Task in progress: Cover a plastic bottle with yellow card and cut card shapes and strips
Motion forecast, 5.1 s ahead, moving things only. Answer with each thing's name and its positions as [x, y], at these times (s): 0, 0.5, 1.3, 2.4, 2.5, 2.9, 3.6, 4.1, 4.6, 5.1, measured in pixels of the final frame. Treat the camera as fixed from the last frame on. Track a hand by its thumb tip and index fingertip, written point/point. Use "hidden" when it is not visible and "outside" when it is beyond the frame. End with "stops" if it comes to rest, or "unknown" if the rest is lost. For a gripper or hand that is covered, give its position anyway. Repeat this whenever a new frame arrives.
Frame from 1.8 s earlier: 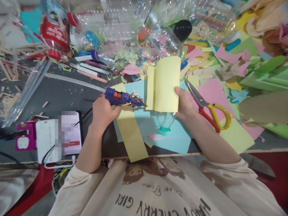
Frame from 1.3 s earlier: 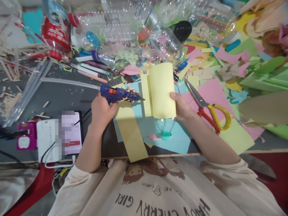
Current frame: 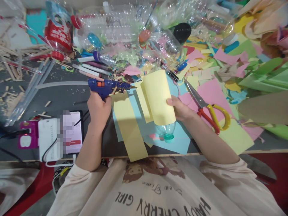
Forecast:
blue hot glue gun: [105, 87] [100, 85] [94, 82] [78, 90] stops
plastic bottle wrapped in yellow card: [160, 101] [159, 102] [163, 99] [162, 95] [163, 94] [162, 95] [162, 96] [165, 92] [166, 91] [167, 89]
left hand: [107, 98]/[101, 90] [105, 97]/[97, 88] [102, 95]/[88, 82] [117, 91]/[117, 85] [133, 94]/[136, 92] [132, 93]/[142, 93] [135, 115]/[140, 92] [133, 113]/[142, 95] [137, 110]/[152, 102] [136, 108]/[151, 103]
right hand: [162, 101]/[150, 100] [162, 104]/[150, 102] [167, 95]/[150, 97] [168, 92]/[152, 91] [168, 92]/[153, 91] [168, 94]/[153, 94] [166, 94]/[151, 94] [169, 91]/[156, 90] [173, 87]/[157, 88] [173, 87]/[159, 87]

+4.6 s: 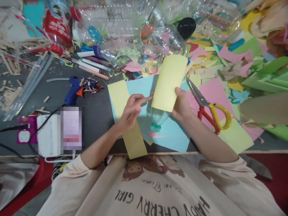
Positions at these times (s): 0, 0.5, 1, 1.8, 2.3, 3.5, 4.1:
plastic bottle wrapped in yellow card: [168, 88] [169, 87] [169, 87] [160, 94] [152, 101] [154, 109] [154, 108]
left hand: [138, 107]/[153, 99] [137, 105]/[152, 101] [139, 106]/[152, 105] [147, 123]/[159, 106] [139, 106]/[144, 88] [139, 111]/[146, 92] [139, 111]/[146, 88]
right hand: [175, 85]/[158, 85] [175, 84]/[160, 85] [175, 86]/[160, 85] [166, 87]/[150, 90] [156, 93]/[145, 96] [159, 101]/[142, 97] [159, 99]/[144, 96]

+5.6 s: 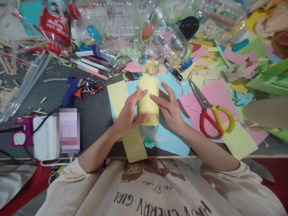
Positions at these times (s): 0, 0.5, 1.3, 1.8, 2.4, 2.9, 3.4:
blue hot glue gun: [75, 86] [75, 86] [75, 86] [75, 86] [75, 86] [78, 81] [84, 79]
left hand: [149, 119]/[140, 89] [144, 112]/[138, 87] [143, 110]/[149, 93] [95, 76]/[104, 85] [92, 66]/[87, 75] [91, 92]/[72, 86] [118, 86]/[114, 78]
right hand: [159, 104]/[147, 98] [158, 115]/[143, 116] [161, 102]/[148, 92] [160, 102]/[147, 94] [158, 102]/[146, 94] [158, 105]/[146, 94] [153, 108]/[149, 90]

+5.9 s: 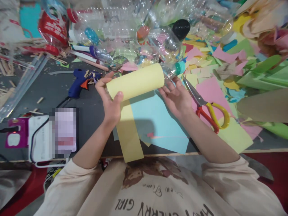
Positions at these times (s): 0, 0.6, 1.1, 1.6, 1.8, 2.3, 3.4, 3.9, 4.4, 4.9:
plastic bottle wrapped in yellow card: [140, 81] [148, 79] [157, 79] [150, 83] [159, 86] [204, 71] stops
yellow card strip: [127, 127] [127, 127] [127, 127] [127, 127] [127, 127] [132, 123] [133, 123] [133, 119] [134, 116] [139, 108]
left hand: [120, 96]/[113, 77] [132, 101]/[123, 82] [149, 122]/[155, 98] [141, 106]/[146, 104] [133, 98]/[136, 98] [135, 102]/[141, 93] [128, 93]/[118, 75] [120, 84]/[116, 78] [125, 86]/[119, 85] [126, 87]/[135, 90]
right hand: [176, 81]/[168, 78] [169, 82]/[166, 72] [166, 95]/[162, 73] [159, 97]/[156, 79] [163, 102]/[164, 79] [167, 110]/[159, 102] [148, 110]/[130, 107] [145, 113]/[127, 106] [138, 137]/[131, 141] [140, 113]/[140, 117]

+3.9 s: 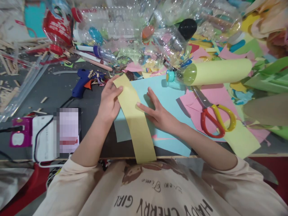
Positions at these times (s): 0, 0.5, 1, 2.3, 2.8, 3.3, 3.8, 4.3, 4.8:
yellow card strip: [137, 120] [137, 117] [143, 108] [149, 117] stops
left hand: [124, 84]/[120, 77] [129, 86]/[122, 85] [130, 87]/[138, 91] [145, 103]/[146, 98] [144, 101]/[144, 98] [144, 101]/[144, 98] [144, 101]/[144, 99] [144, 101]/[145, 96] [144, 100]/[146, 98]
right hand: [148, 114]/[131, 107] [141, 138]/[134, 142] [144, 114]/[144, 118] [153, 101]/[155, 103] [155, 98]/[157, 103] stops

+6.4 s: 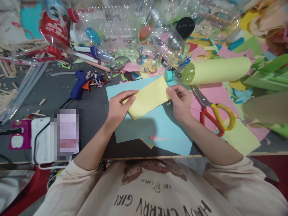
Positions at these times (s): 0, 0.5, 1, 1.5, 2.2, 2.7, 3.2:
yellow card strip: [148, 98] [154, 93] [157, 88] [157, 85] stops
left hand: [135, 97]/[138, 92] [137, 98]/[136, 89] [132, 95]/[122, 89] [135, 95]/[135, 94] [132, 95]/[133, 90] [134, 97]/[133, 87] [133, 102]/[126, 81]
right hand: [168, 88]/[167, 97] [178, 81]/[176, 91] [182, 82]/[179, 93] [183, 80]/[179, 91] [181, 81]/[177, 91] [180, 80]/[177, 90] [186, 75]/[182, 85]

